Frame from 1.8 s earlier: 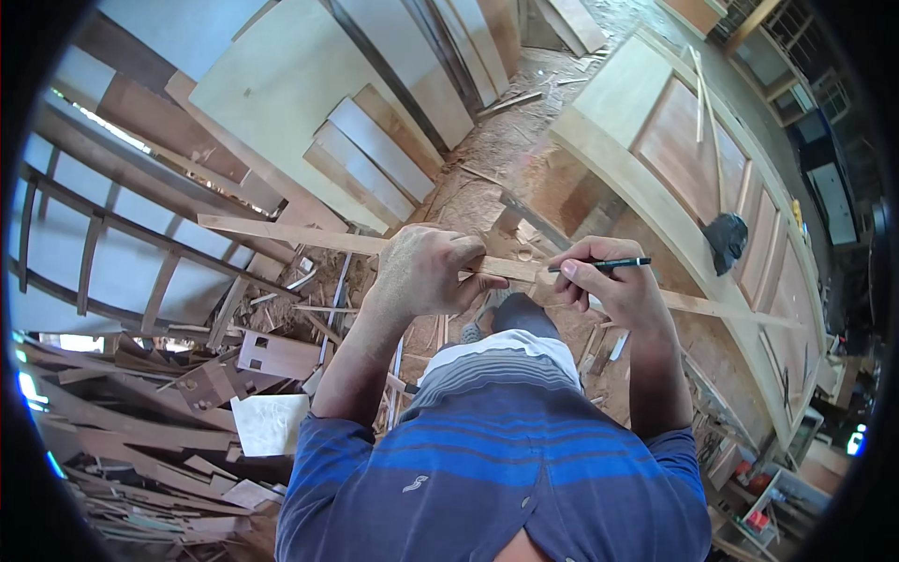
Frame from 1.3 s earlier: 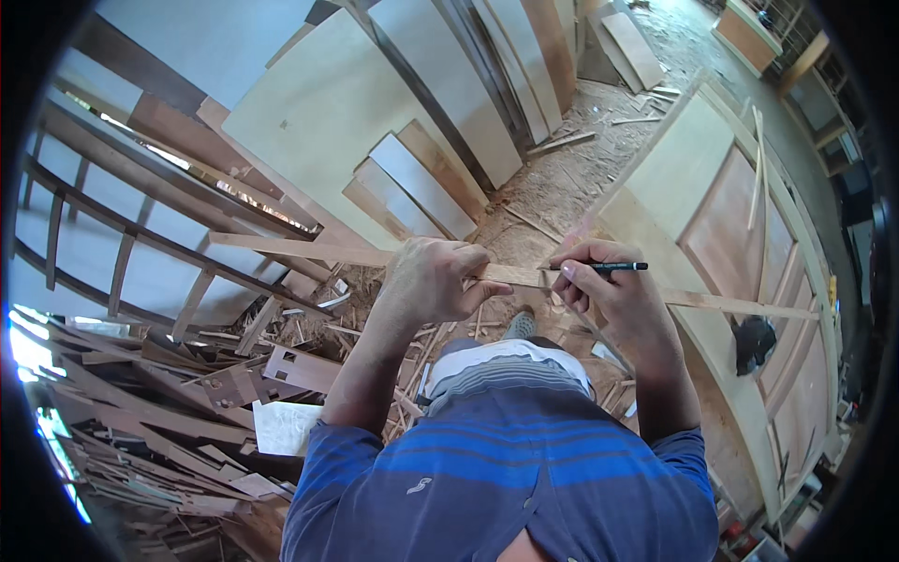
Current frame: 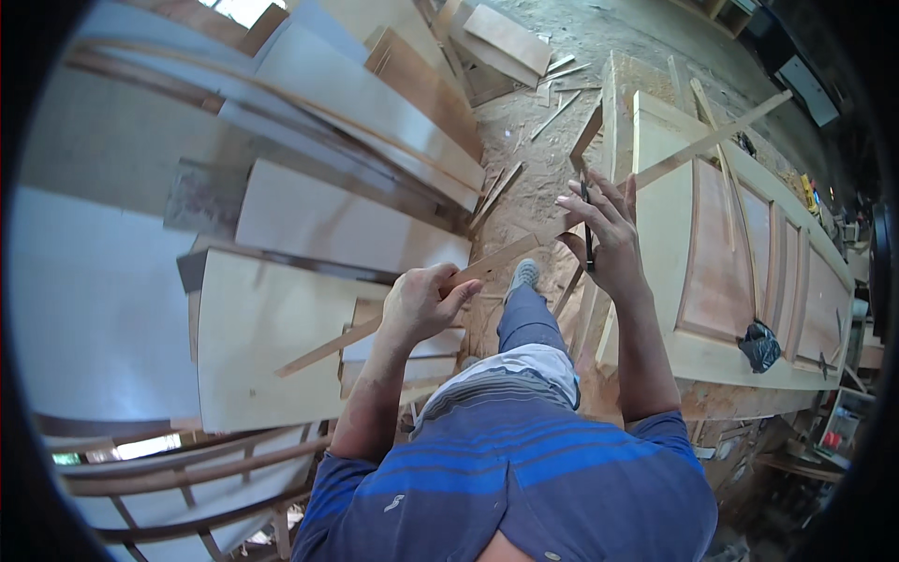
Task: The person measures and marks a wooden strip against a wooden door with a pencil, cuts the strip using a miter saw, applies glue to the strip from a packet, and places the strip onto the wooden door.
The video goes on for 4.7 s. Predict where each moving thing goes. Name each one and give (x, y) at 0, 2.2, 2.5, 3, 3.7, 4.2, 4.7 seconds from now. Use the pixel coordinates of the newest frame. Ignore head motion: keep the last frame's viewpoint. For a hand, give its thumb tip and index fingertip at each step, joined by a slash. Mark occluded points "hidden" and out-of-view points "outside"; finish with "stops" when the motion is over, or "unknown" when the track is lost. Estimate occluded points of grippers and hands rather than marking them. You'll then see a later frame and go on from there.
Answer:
long thin wooden strip: (541, 236) outside outside (736, 17) (798, 65) (818, 94) (833, 123)
dark green pencil: (587, 225) outside outside outside (797, 64) (818, 94) (832, 122)
left hand: (479, 286)/(457, 287) outside outside (719, 1)/outside (781, 44)/(777, 44) (809, 79)/(807, 78) (828, 111)/(828, 113)
right hand: (566, 232)/(566, 202) outside outside outside (797, 62)/(798, 66) (819, 92)/(817, 94) (833, 123)/(832, 124)

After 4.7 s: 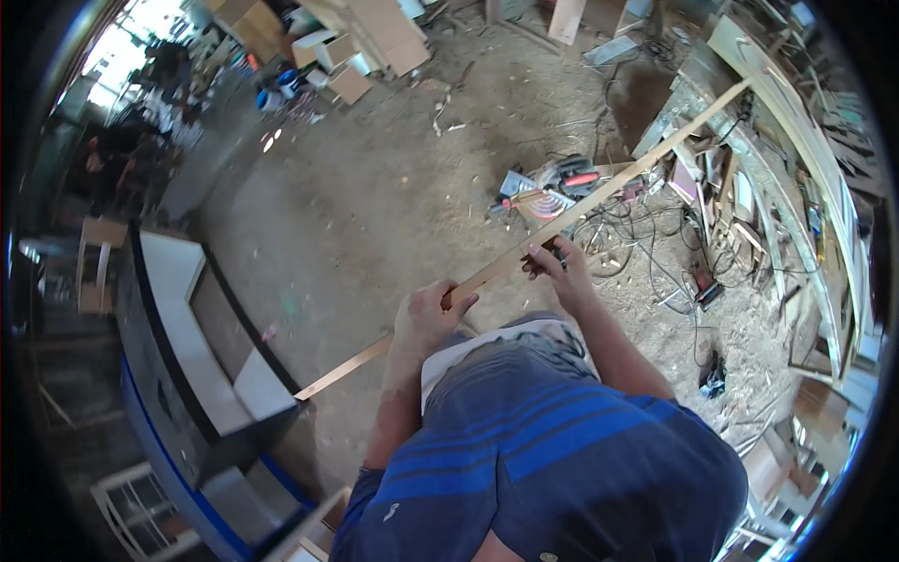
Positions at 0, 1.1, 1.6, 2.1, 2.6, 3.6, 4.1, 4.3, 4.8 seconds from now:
long thin wooden strip: (528, 244) (463, 119) (470, 136) (509, 188) (524, 196) (529, 191) (519, 203) (526, 198) (531, 190)
left hand: (475, 299)/(457, 292) (426, 112)/(412, 106) (440, 120)/(434, 115) (485, 174)/(479, 169) (500, 182)/(495, 177) (497, 177)/(490, 174) (485, 181)/(477, 176) (495, 181)/(489, 174) (512, 184)/(502, 178)
right hand: (534, 246)/(530, 249) (418, 198)/(427, 195) (396, 164)/(396, 167) (518, 209)/(530, 204) (545, 221)/(550, 224) (551, 218)/(552, 224) (573, 222)/(588, 228) (572, 217)/(575, 223) (590, 192)/(596, 180)

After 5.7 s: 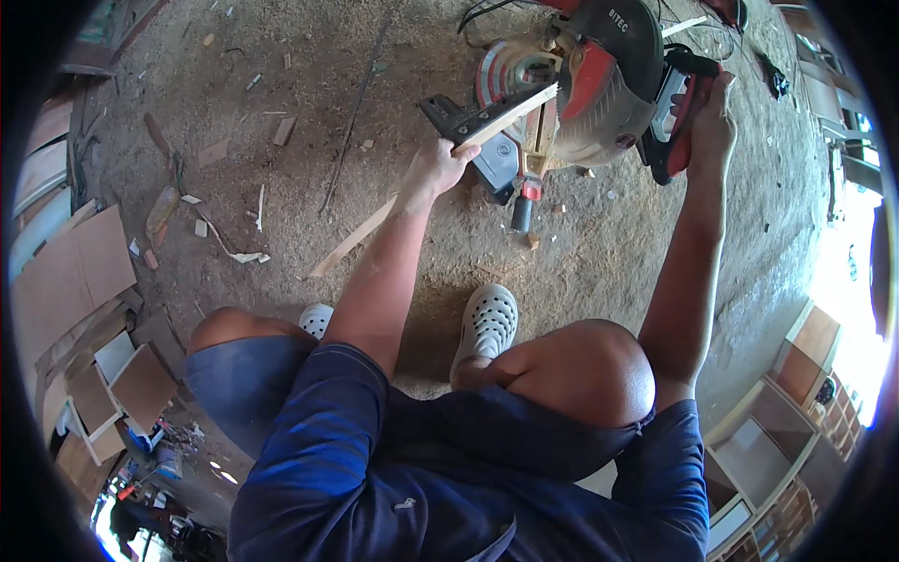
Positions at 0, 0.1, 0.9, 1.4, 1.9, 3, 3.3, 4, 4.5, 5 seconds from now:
long thin wooden strip: (513, 115) (509, 115) (509, 120) (508, 121) (507, 122) (499, 128) stops
red and black miter saw: (579, 91) (574, 89) (566, 98) (569, 104) (567, 106) (560, 113) stops
right hand: (723, 73)/(686, 84) (720, 72)/(684, 82) (724, 113)/(679, 104) (718, 117)/(676, 112) (715, 114)/(679, 119) (706, 138)/(668, 135) (703, 140)/(668, 133) (695, 144)/(665, 137) (691, 152)/(663, 141) (683, 161)/(653, 150)

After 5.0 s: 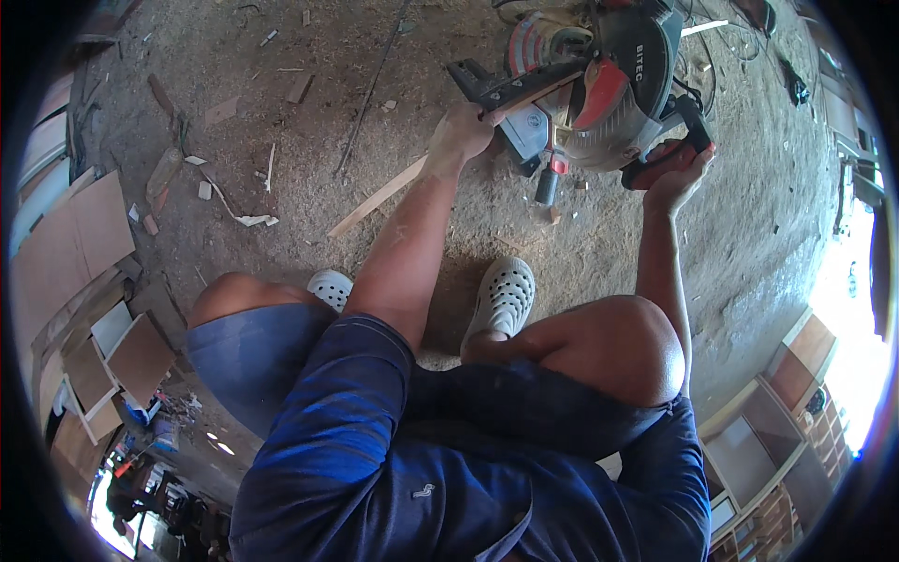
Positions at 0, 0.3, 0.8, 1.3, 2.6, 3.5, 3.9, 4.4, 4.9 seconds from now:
long thin wooden strip: (524, 101) (522, 103) (462, 131) (444, 113) hidden hidden hidden hidden hidden
red and black miter saw: (596, 90) (597, 94) (607, 72) (645, 30) hidden (711, 6) stops
left hand: (500, 113)/(486, 121) (502, 114)/(489, 118) (492, 108)/(471, 119) (444, 129)/(425, 152) unknown
right hand: (714, 152)/(685, 137) (710, 156)/(678, 140) (752, 90)/(711, 85) (756, 30)/(758, 50) unknown

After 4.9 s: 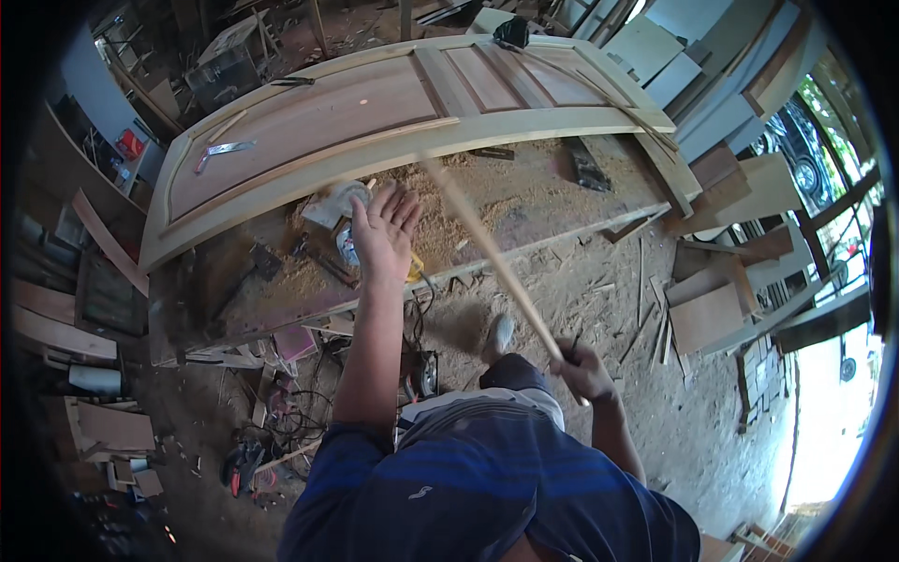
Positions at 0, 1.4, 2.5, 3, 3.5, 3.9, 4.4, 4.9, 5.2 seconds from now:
long thin wooden strip: (503, 270) (433, 86) (431, 87) (434, 93) (435, 95) stops
dark green pencil: (573, 351) (433, 108) (441, 107) (426, 74) stops
left hand: (349, 198)/(392, 183) (454, 135)/(444, 125) stops
right hand: (552, 367)/(547, 348) (435, 108)/(438, 97) (439, 104)/(442, 96) (423, 76)/(427, 73) (423, 75)/(427, 72) (424, 76)/(430, 76) (423, 75)/(423, 70) stops

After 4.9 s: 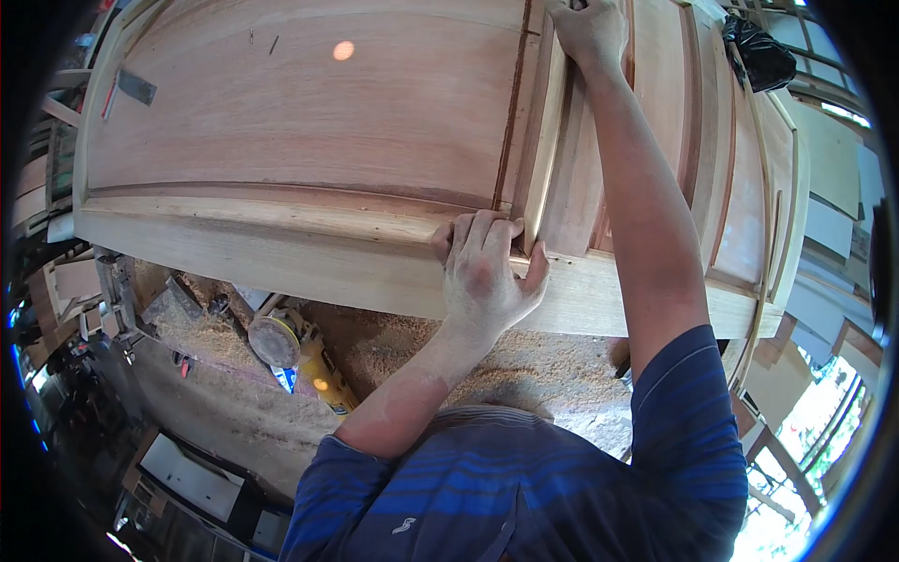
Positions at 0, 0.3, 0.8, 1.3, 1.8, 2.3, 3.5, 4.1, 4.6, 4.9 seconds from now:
long thin wooden strip: (552, 105) (552, 107) (546, 103) (538, 97) (554, 66) (556, 60) (556, 71) (563, 77) stops
dark green pencil: (576, 4) (576, 6) (572, 3) (569, 1) outside outside (573, 285) (586, 257) stops
left hand: (534, 246)/(518, 233) (535, 248)/(518, 232) (531, 265)/(505, 212) (542, 229)/(524, 195) (543, 214)/(524, 189) (543, 211)/(525, 187) (531, 191)/(506, 168) (376, 360)/(372, 345) (309, 403)/(304, 395) (301, 396)/(297, 389)
right hand: (559, 2)/outside outside (561, 1)/outside (560, 3)/outside (556, 7)/outside (560, 6)/outside (579, 283)/(589, 257) (586, 271)/(606, 242) (588, 261)/(606, 227) (588, 263)/(611, 230)

